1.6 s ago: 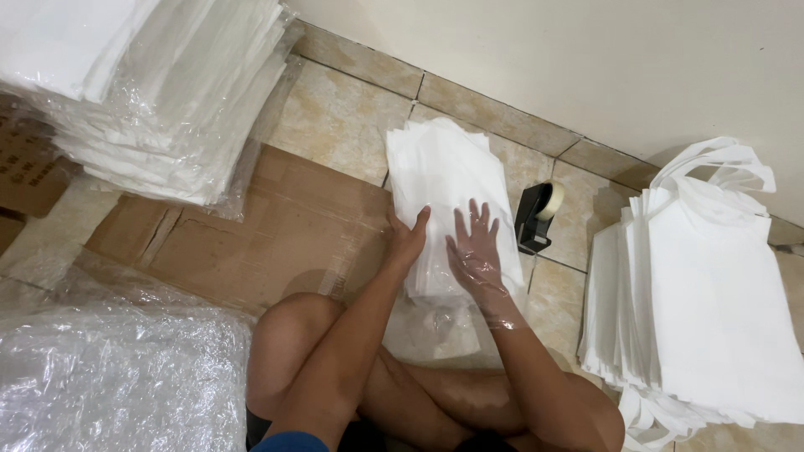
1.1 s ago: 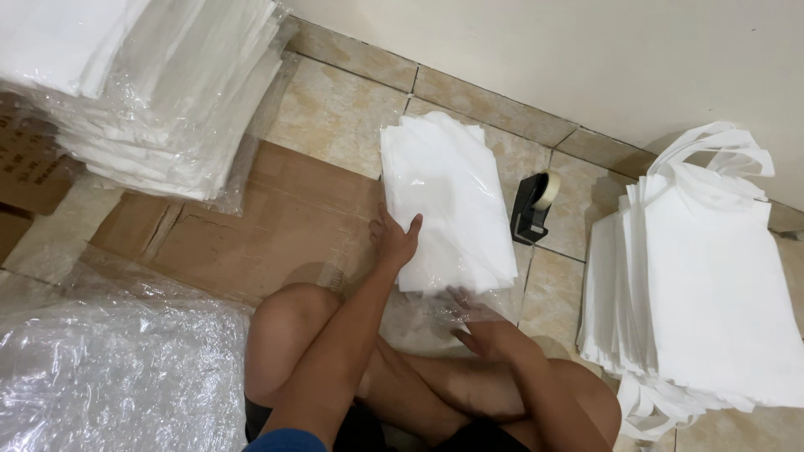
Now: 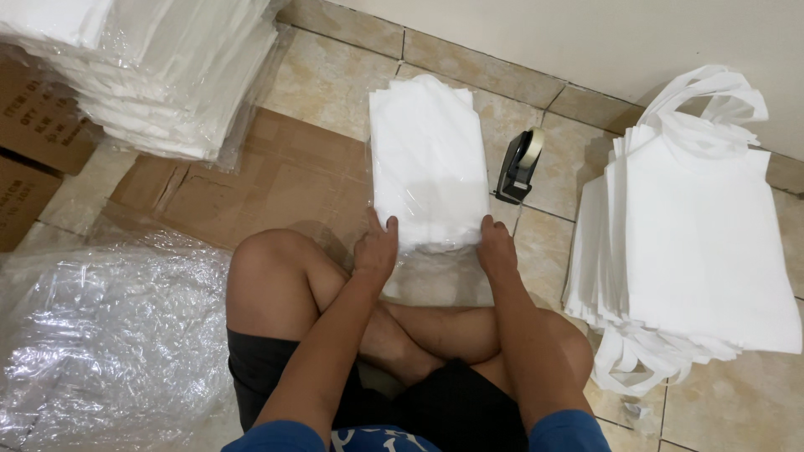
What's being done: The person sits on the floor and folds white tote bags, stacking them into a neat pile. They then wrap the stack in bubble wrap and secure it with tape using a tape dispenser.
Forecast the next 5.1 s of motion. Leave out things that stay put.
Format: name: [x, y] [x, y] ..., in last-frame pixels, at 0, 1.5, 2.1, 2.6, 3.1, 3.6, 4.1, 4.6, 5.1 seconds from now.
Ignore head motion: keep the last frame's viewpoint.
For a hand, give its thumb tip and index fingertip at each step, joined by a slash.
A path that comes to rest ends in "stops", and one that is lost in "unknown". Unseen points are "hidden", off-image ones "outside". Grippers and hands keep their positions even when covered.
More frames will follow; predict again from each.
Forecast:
left hand: [388, 250]/[388, 222] [383, 246]/[374, 200] [367, 278]/[363, 272] [390, 242]/[354, 221] [381, 248]/[359, 231] [361, 242]/[369, 243] [381, 266]/[384, 251] [388, 264]/[385, 249] [396, 255]/[394, 256]
right hand: [487, 237]/[484, 234] [488, 230]/[484, 213] [495, 278]/[487, 258] [479, 246]/[481, 243] [490, 246]/[478, 244] [487, 242]/[487, 234] [501, 206]/[493, 213] [511, 207]/[505, 210] [517, 219]/[514, 194]

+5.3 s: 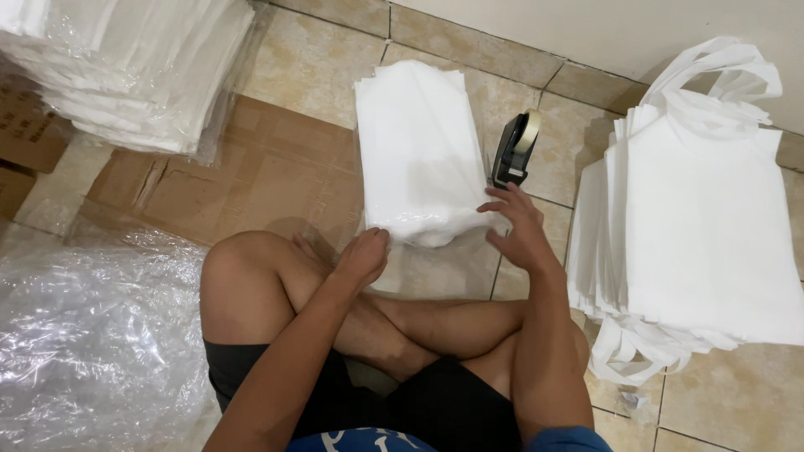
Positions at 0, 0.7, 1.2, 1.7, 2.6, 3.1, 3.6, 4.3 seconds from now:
left hand: [383, 244]/[382, 249] [368, 242]/[365, 235] [378, 244]/[388, 226] [380, 253]/[384, 248] [376, 234]/[379, 233] [386, 228]/[384, 231] [375, 220]/[377, 221] [380, 215]/[381, 221]
right hand: [489, 235]/[478, 212] [450, 254]/[449, 240] [454, 248]/[449, 241] [462, 253]/[460, 243] [465, 218]/[462, 225] [470, 211]/[467, 216] [461, 210]/[468, 219] [537, 157]/[541, 161]

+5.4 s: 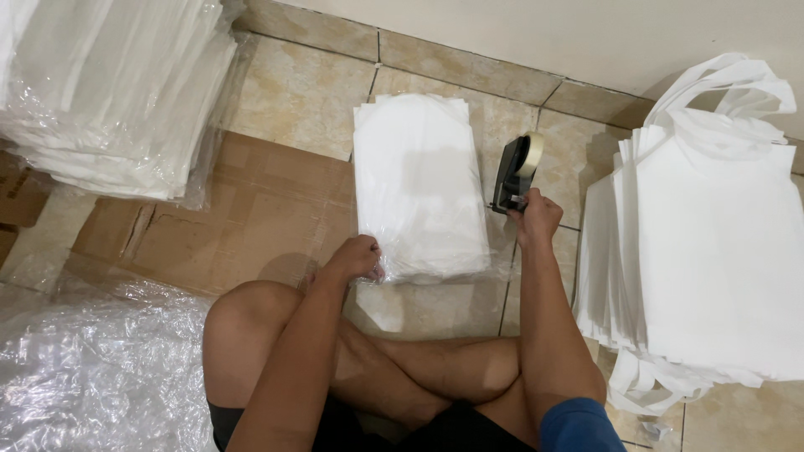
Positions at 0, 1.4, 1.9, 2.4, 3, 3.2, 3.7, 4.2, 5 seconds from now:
strip of clear tape: hidden hidden [517, 205] [513, 213] [489, 226] [449, 252] [417, 268] [423, 257] [424, 244]
right hand: [524, 195]/[525, 205] [526, 202]/[525, 210] [516, 207]/[513, 214] [519, 215]/[515, 215] [496, 232]/[491, 227] [451, 258]/[448, 250] [414, 284]/[414, 270] [424, 265]/[424, 258] [422, 256]/[427, 244]

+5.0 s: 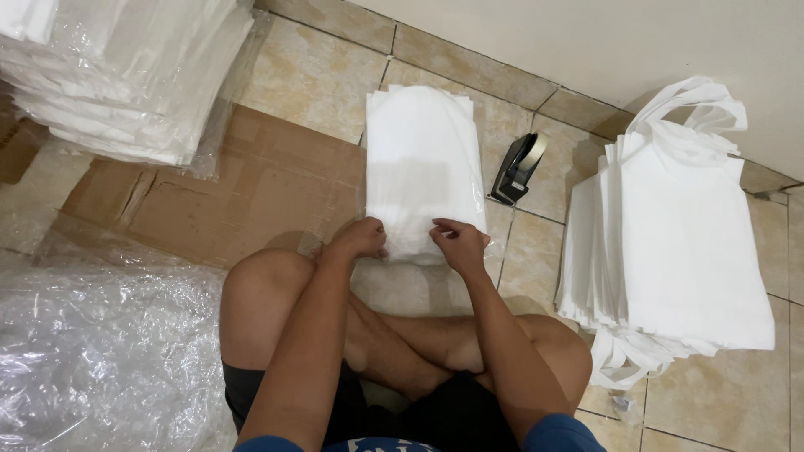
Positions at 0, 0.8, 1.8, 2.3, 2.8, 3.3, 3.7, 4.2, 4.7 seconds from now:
strip of clear tape: hidden hidden hidden hidden hidden [514, 189] [521, 203] [424, 210] [381, 228]
left hand: [384, 239]/[385, 244] [383, 239]/[385, 249] [376, 228]/[376, 233] [380, 224]/[379, 227] [382, 224]/[380, 226] [382, 224]/[379, 226] [379, 227]/[375, 222] [365, 238]/[367, 231] [365, 232]/[368, 230]
right hand: [430, 233]/[435, 223] [425, 212]/[448, 218] [520, 172]/[525, 178] [531, 166]/[525, 175] [522, 182]/[522, 185] [515, 190]/[512, 196] [524, 202]/[523, 200] [430, 214]/[428, 201] [379, 228]/[380, 227]

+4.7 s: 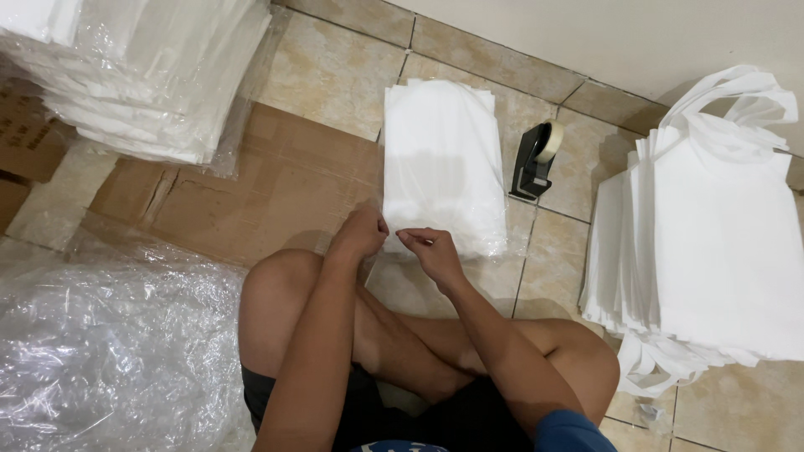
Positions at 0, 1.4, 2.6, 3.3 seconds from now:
strip of clear tape: [398, 232] [394, 209] hidden hidden
left hand: [382, 236]/[385, 234] [379, 223]/[373, 223] [403, 218]/[386, 212] [402, 218]/[387, 210]
right hand: [396, 233]/[397, 231] [395, 209]/[413, 192] [544, 172]/[543, 176] [544, 178]/[541, 185]

